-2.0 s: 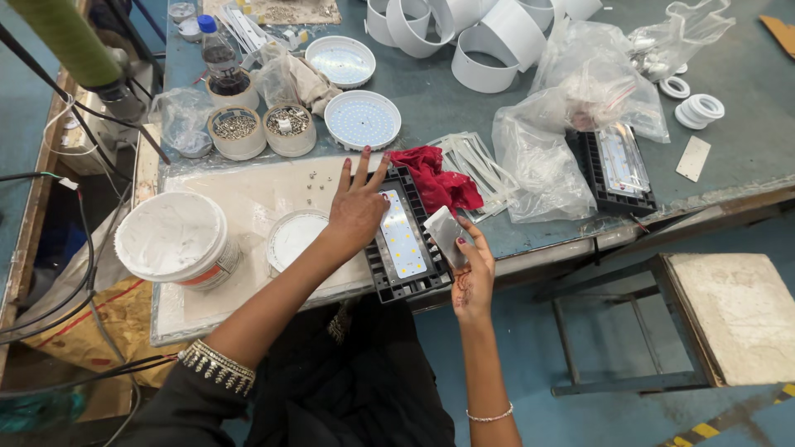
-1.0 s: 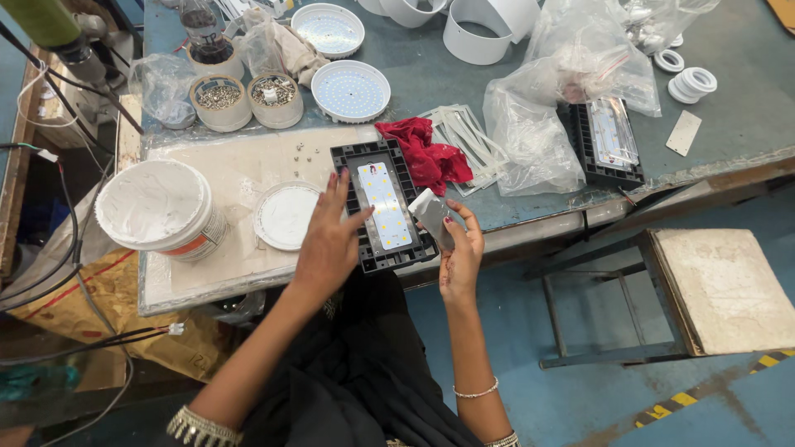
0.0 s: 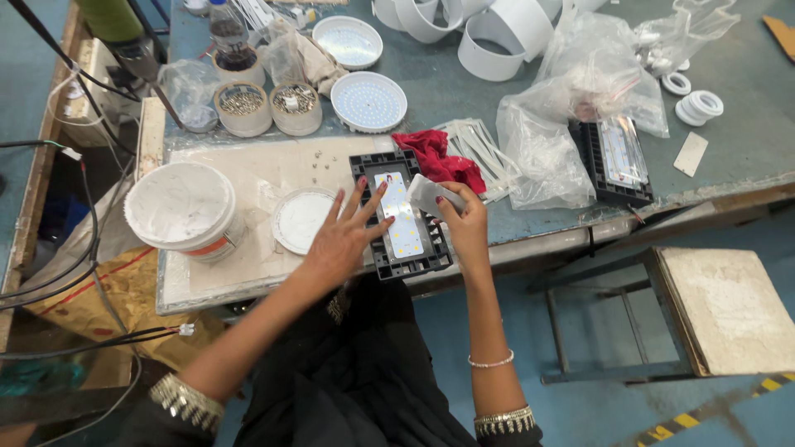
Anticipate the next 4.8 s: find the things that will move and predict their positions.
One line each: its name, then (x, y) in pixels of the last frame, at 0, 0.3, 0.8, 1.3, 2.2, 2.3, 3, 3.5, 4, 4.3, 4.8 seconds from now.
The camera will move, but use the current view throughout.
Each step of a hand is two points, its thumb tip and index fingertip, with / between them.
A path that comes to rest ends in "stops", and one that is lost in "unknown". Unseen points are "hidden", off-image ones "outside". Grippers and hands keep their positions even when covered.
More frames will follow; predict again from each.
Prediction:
metal scraper blade: (430, 196) (424, 187) (427, 185) (405, 169) (407, 172) (409, 174) (420, 179) (450, 228) (444, 239) (430, 237) (394, 213)
left hand: (355, 241)/(395, 216) (311, 265)/(318, 227) (186, 304)/(136, 282) (113, 319)/(50, 323) (92, 332)/(46, 333) (89, 336)/(43, 335) (78, 347)/(34, 350) (78, 348)/(30, 342) (76, 351)/(34, 342) (91, 344)/(52, 337) (109, 329)/(70, 324)
right hand: (439, 201)/(437, 187) (428, 186)/(426, 175) (429, 184)/(425, 173) (414, 170)/(411, 159) (415, 172)/(413, 159) (419, 176)/(416, 163) (428, 182)/(427, 169) (458, 228)/(459, 216) (451, 239)/(449, 226) (433, 235)/(433, 223) (406, 217)/(407, 201)

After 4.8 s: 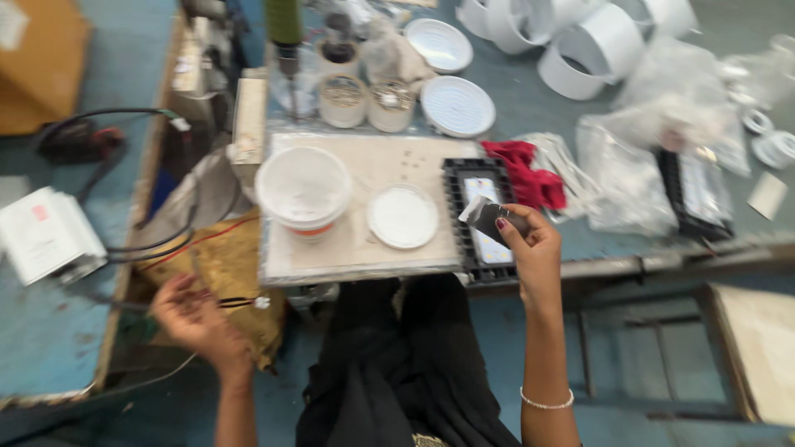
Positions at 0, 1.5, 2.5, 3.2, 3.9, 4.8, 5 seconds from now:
metal scraper blade: (487, 217) (333, 231) (562, 217) (584, 232) (601, 236) (589, 226) (587, 226)
round white tub lid: (402, 217) (402, 217) (402, 217) (416, 220) (223, 152) (227, 112) (261, 123)
left hand: (211, 291)/(181, 282) (221, 292)/(212, 283) (374, 245)/(361, 235) (388, 235)/(379, 237) (132, 127)/(109, 123) (202, 94)/(188, 91) (244, 123)/(229, 124)
right hand: (500, 223)/(501, 208) (365, 253)/(340, 231) (568, 231)/(575, 205) (592, 249)/(599, 225) (604, 249)/(615, 230) (589, 241)/(598, 222) (588, 241)/(597, 221)

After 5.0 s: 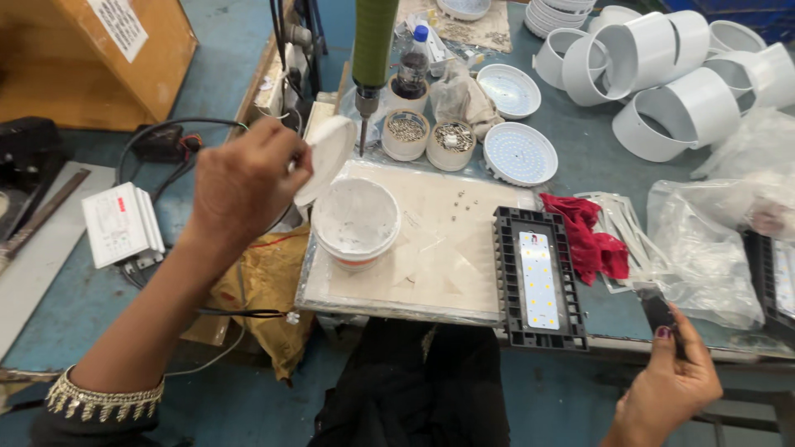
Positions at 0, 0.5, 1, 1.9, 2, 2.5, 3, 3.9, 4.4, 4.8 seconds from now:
metal scraper blade: (657, 310) (655, 317) (452, 218) (393, 229) (393, 229) (396, 227) (331, 193) (220, 10) stops
round white tub lid: (324, 159) (358, 214) (357, 215) (354, 216) (354, 216) (360, 215) (294, 189) (199, 26) stops
white plastic tub with orange label: (355, 225) (355, 225) (355, 225) (355, 225) (355, 236) (359, 233) (300, 212) (212, 50) (206, 59) (206, 59)
left hand: (308, 160)/(294, 159) (380, 270)/(374, 267) (330, 284)/(344, 243) (309, 257)/(238, 204) (349, 272)/(296, 214) (371, 269)/(337, 205) (328, 240)/(302, 201) (245, 42)/(166, 43) (255, 64)/(186, 68) unknown
right hand: (658, 329)/(671, 308) (655, 336)/(670, 314) (461, 227)/(472, 198) (450, 207)/(449, 195) (451, 218)/(448, 207) (445, 234)/(442, 220) (442, 236)/(439, 220) (453, 241)/(451, 231) (449, 246)/(449, 234) (432, 249)/(431, 233)

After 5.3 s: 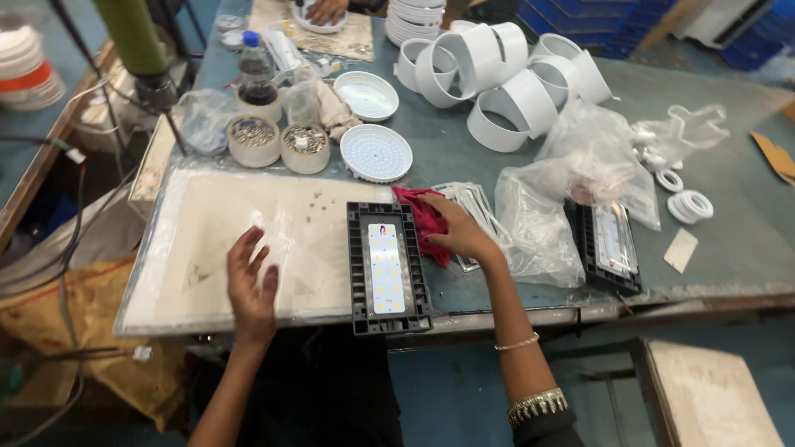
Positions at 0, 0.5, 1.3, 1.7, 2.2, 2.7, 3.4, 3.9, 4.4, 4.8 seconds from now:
black floodlight housing with LED board: (388, 268) (388, 268) (388, 268) (388, 268) (388, 268) (388, 268) (383, 272) (321, 266) (286, 277) (283, 273)
red cloth rag: (426, 221) (482, 155) (339, 259) (232, 305) (148, 313) (222, 318) (422, 373) (346, 386) (245, 387) (354, 351)
left hand: (274, 267)/(252, 233) (276, 268)/(263, 231) (241, 348)/(279, 287) (196, 298)/(213, 275) (98, 294)/(138, 274) (189, 355)/(217, 311) (358, 278)/(353, 258) (282, 246)/(301, 234) (266, 244)/(293, 237) (227, 250)/(232, 225)
right hand: (427, 236)/(421, 192) (478, 159)/(491, 138) (313, 276)/(320, 266) (209, 361)/(210, 324) (153, 364)/(192, 304) (193, 304)/(200, 292) (425, 331)/(425, 316) (350, 356)/(345, 335) (249, 358)/(255, 333) (348, 312)/(337, 304)

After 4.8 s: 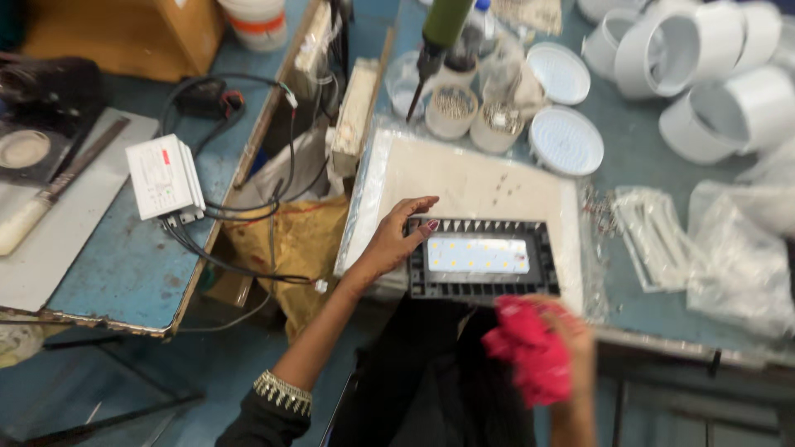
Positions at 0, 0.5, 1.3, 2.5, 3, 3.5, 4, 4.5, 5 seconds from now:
red cloth rag: (528, 348) (527, 339) (530, 357) (520, 357) (503, 359) (498, 357) (511, 358) (699, 306) (686, 322)
left hand: (433, 225)/(434, 200) (418, 249)/(425, 240) (439, 282)/(440, 254) (426, 265)/(435, 257) (427, 269)/(432, 261) (427, 272)/(433, 263) (432, 266)/(437, 251) (490, 206)/(488, 198) (489, 206)/(485, 197)
right hand: (541, 313)/(527, 300) (535, 309)/(536, 274) (530, 325)/(527, 280) (523, 327)/(528, 278) (508, 333)/(526, 276) (501, 328)/(528, 275) (512, 328)/(533, 270) (718, 289)/(705, 273) (720, 304)/(701, 293)

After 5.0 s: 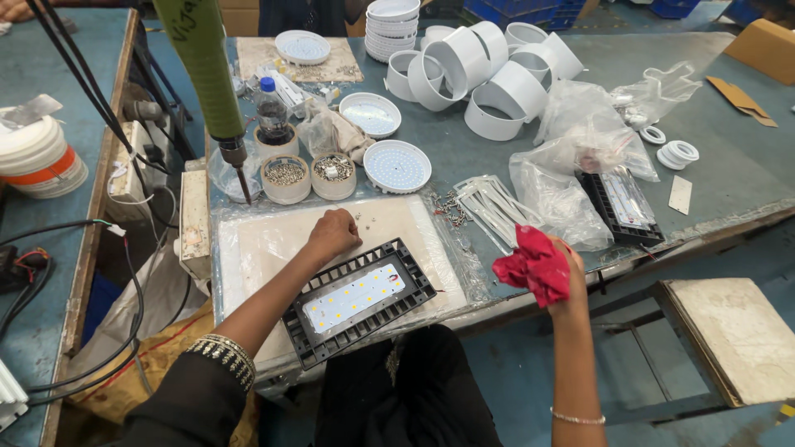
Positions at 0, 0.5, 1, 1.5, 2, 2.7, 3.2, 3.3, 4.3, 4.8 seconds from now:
red cloth rag: (534, 264) (460, 199) (470, 208) stops
green electric screwdriver: (206, 68) (206, 68) (159, 52) (228, 117) (399, 188) (453, 176) (476, 169) (485, 162) (494, 137) (500, 136)
small metal screw: hidden (346, 246) (346, 327) (341, 317) (382, 325) (393, 324) (400, 328) (403, 329) (418, 284) (409, 271)
left hand: (362, 241)/(356, 235) (341, 244)/(337, 245) (342, 333)/(341, 327) (342, 326)/(337, 314) (383, 333)/(372, 309) (393, 330)/(380, 308) (406, 332)/(387, 314) (410, 334)/(391, 314) (418, 292)/(411, 271) (399, 283)/(401, 261)
right hand: (555, 239)/(541, 236) (476, 180)/(501, 161) (176, 78)/(187, 18) (315, 116)/(265, 133) (453, 198)/(370, 211) (502, 194)/(407, 210) (537, 178)/(433, 206) (548, 171)/(444, 206) (542, 151)/(452, 162) (536, 149)/(452, 157)

